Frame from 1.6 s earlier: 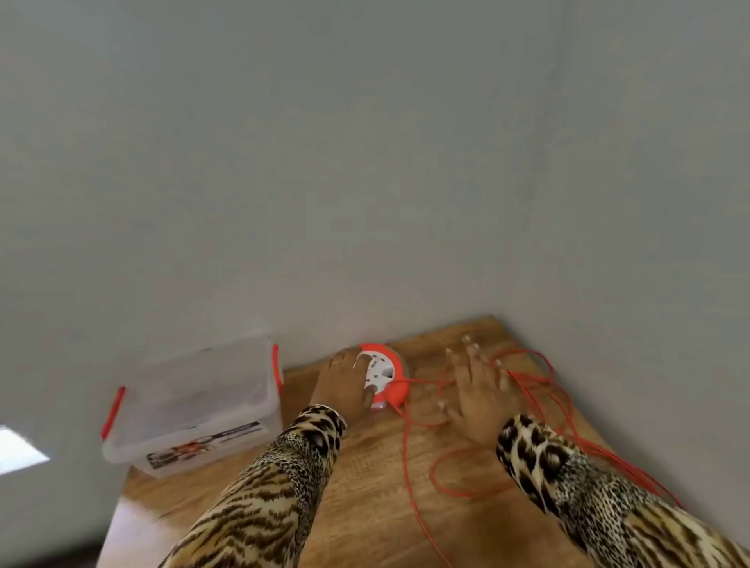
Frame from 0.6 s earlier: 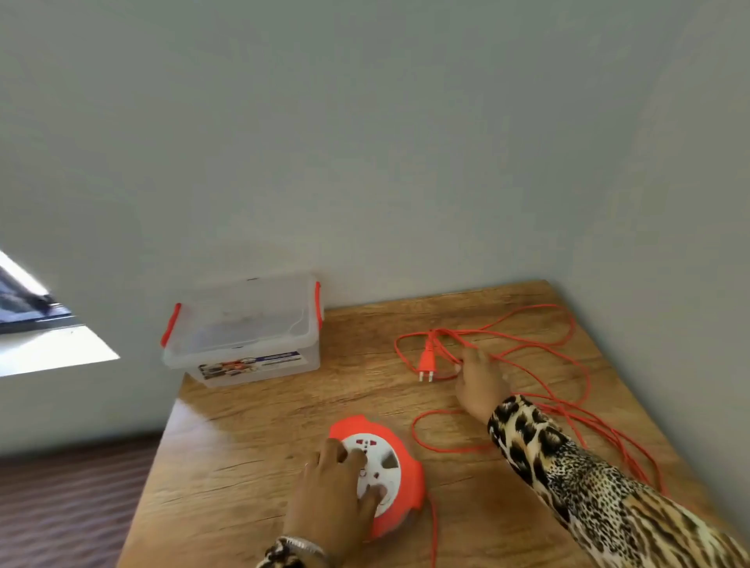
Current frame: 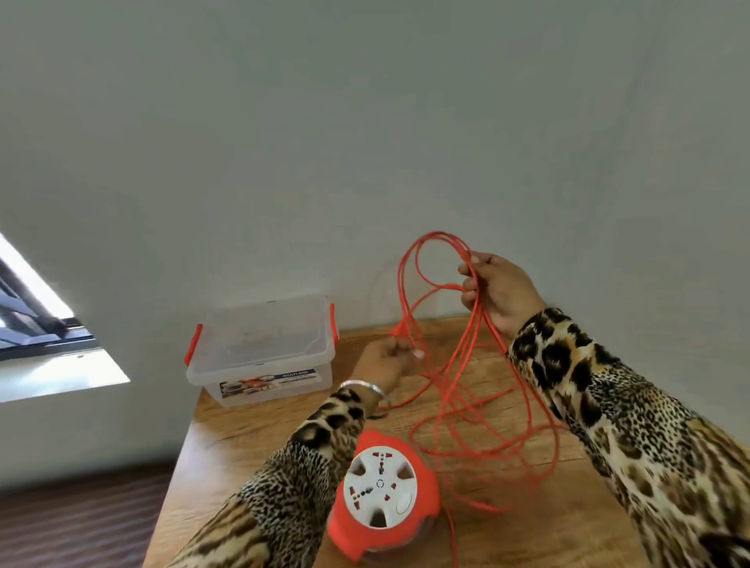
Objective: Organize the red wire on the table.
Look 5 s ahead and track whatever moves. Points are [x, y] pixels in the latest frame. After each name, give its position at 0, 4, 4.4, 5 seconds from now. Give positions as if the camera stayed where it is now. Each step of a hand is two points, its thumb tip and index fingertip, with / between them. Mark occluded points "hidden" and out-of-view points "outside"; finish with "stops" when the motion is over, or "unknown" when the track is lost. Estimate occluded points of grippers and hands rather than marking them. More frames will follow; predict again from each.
round red and white power strip reel: [382, 492] [461, 357] [445, 403] [438, 437]
long red wire with plug: [463, 357] hidden hidden [242, 488]
right hand: [471, 262]/[465, 260] [452, 311]/[456, 279] [440, 364]/[443, 355] [438, 397]/[437, 393]

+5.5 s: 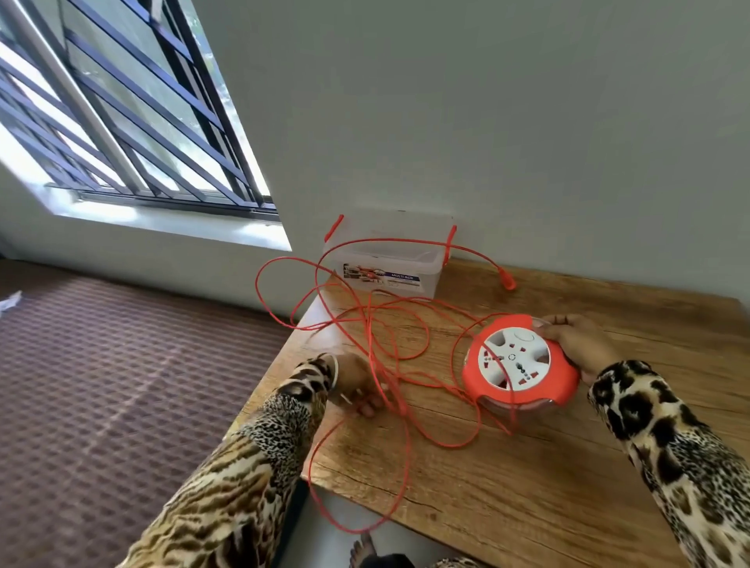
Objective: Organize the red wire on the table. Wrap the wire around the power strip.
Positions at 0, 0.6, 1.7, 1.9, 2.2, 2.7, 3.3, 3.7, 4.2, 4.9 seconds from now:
round red and white power strip reel: [518, 362] [553, 326] [502, 378] [503, 383] [500, 382] [506, 412] [522, 391] [540, 372] [536, 378] [534, 379]
long red wire with plug: [375, 351] [384, 338] [373, 314] stops
left hand: [363, 394]/[365, 401] [436, 388]/[400, 335] [470, 357]/[461, 350] [475, 367]/[466, 364] [475, 364]/[468, 362] [479, 404]/[476, 381] [491, 392]/[484, 377] [503, 377]/[500, 347] [501, 374]/[502, 343] [505, 374]/[503, 330]
right hand: [533, 327]/[538, 326] [584, 282]/[594, 280] [528, 350]/[525, 338] [529, 353]/[524, 341] [519, 355]/[516, 338] [514, 435]/[498, 392] [499, 390]/[539, 353] [529, 377]/[536, 372] [542, 417]/[533, 387] [509, 392]/[539, 347]

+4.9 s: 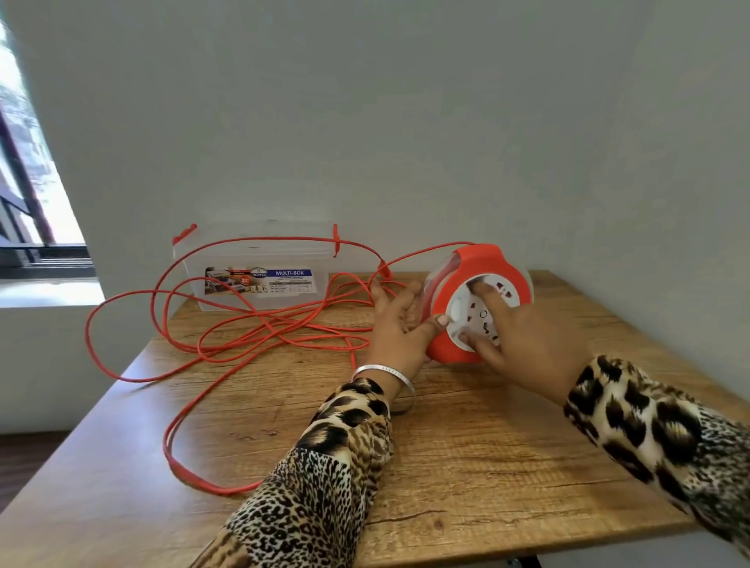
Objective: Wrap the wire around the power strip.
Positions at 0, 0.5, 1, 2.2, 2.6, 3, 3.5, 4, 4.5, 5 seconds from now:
round red and white power strip reel: [477, 305] [469, 303] [478, 305] [478, 306] [479, 305] [476, 306] [474, 306] [461, 304] [471, 292] [468, 290]
left hand: [447, 315]/[430, 273] [441, 313]/[414, 274] [445, 315]/[420, 275] [446, 317]/[420, 276] [445, 319]/[421, 277] [443, 319]/[414, 282] [441, 318]/[423, 287] [433, 316]/[423, 289] [445, 304]/[421, 276] [440, 298]/[428, 272]
right hand: [460, 325]/[471, 270] [470, 317]/[458, 319] [523, 327]/[454, 308] [522, 346]/[466, 321] [463, 333]/[462, 276] [462, 308]/[500, 289] [512, 346]/[471, 312] [489, 327]/[445, 319] [454, 292]/[479, 264] [492, 306]/[477, 287]

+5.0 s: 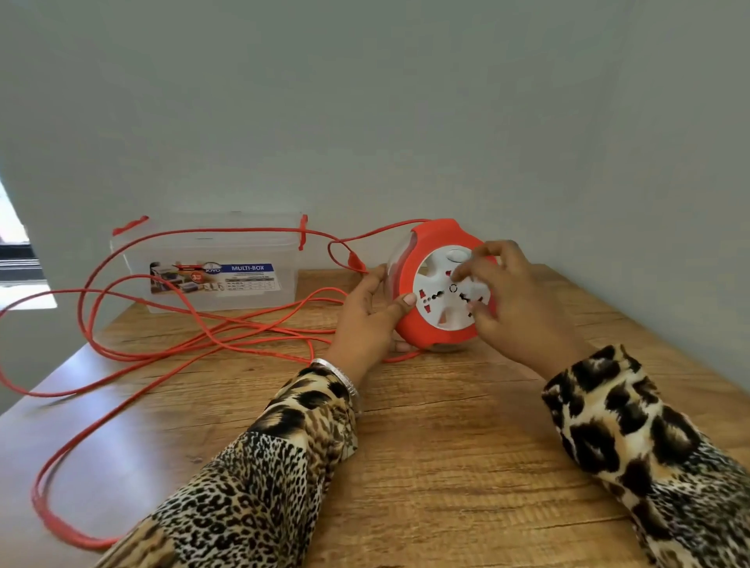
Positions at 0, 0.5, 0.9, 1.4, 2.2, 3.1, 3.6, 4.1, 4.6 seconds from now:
left hand: [413, 292]/[399, 263] [410, 294]/[396, 262] [420, 301]/[402, 276] [422, 300]/[404, 276] [417, 300]/[403, 268] [410, 296]/[397, 264] [415, 296]/[401, 258] [428, 306]/[409, 271] [425, 304]/[409, 276]
right hand: [475, 302]/[456, 280] [449, 312]/[439, 262] [437, 300]/[446, 249] [440, 300]/[445, 303] [443, 309]/[435, 260] [486, 292]/[470, 280] [472, 320]/[430, 289] [439, 289]/[473, 255] [461, 297]/[478, 282]

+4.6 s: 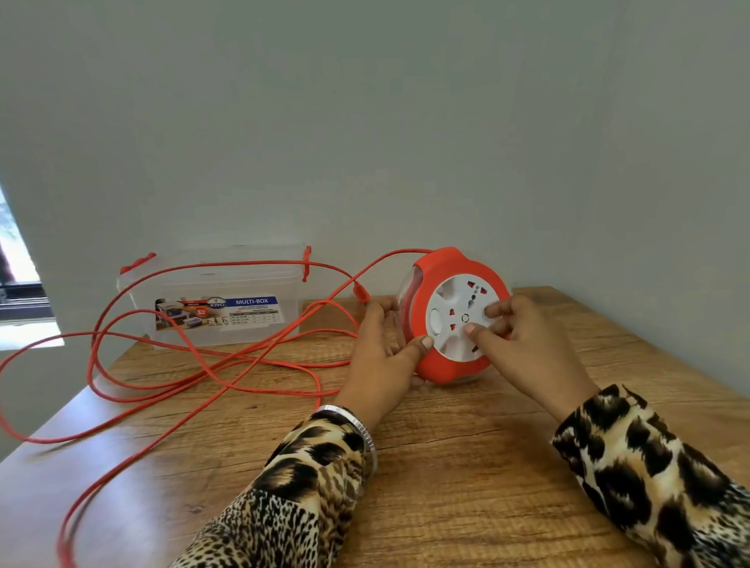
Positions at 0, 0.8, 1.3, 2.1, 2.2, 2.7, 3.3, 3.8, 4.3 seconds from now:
round red and white power strip reel: [457, 314] [454, 316] [465, 314] [490, 354] [492, 360] [487, 378] [476, 386] stops
long red wire with plug: [211, 363] [211, 363] [211, 363] [217, 367] [213, 369] [210, 366] [178, 370] [218, 373] [212, 370]
left hand: [430, 334]/[413, 306] [434, 334]/[414, 301] [450, 337]/[427, 301] [412, 322]/[386, 309] [398, 335]/[351, 303] [323, 328]/[325, 335] [280, 282]/[292, 299] [138, 330]/[148, 316] [150, 333]/[161, 319]
right hand: [467, 325]/[483, 309] [448, 336]/[447, 275] [469, 313]/[465, 320] [497, 312]/[501, 301] [495, 319]/[499, 314] [482, 337]/[505, 346] [317, 365]/[312, 333] [337, 329]/[331, 331] [374, 318]/[369, 319]

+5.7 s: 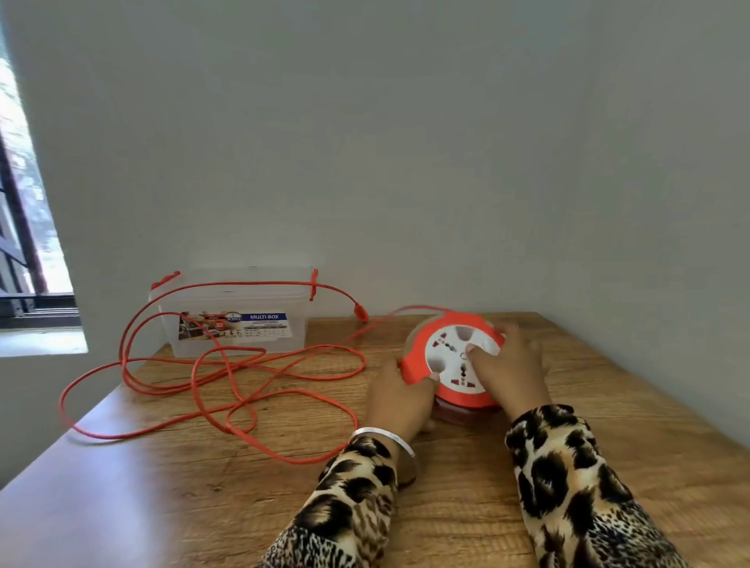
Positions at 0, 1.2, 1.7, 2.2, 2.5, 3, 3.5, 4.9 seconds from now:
round red and white power strip reel: [457, 363] [431, 322] [437, 322] [447, 327] [447, 336] [446, 324] [409, 329] [431, 329]
left hand: [441, 374]/[418, 363] [407, 351]/[391, 302] [426, 360]/[404, 326] [460, 387]/[428, 345] [426, 342]/[412, 329] [445, 373]/[417, 338] [390, 332]/[385, 304] [416, 353]/[397, 328]
right hand: [472, 344]/[498, 325] [451, 357]/[423, 318] [427, 330]/[465, 302] [452, 323]/[452, 336] [439, 330]/[469, 323] [443, 343]/[431, 347] [442, 357]/[418, 340] [439, 343]/[425, 347]

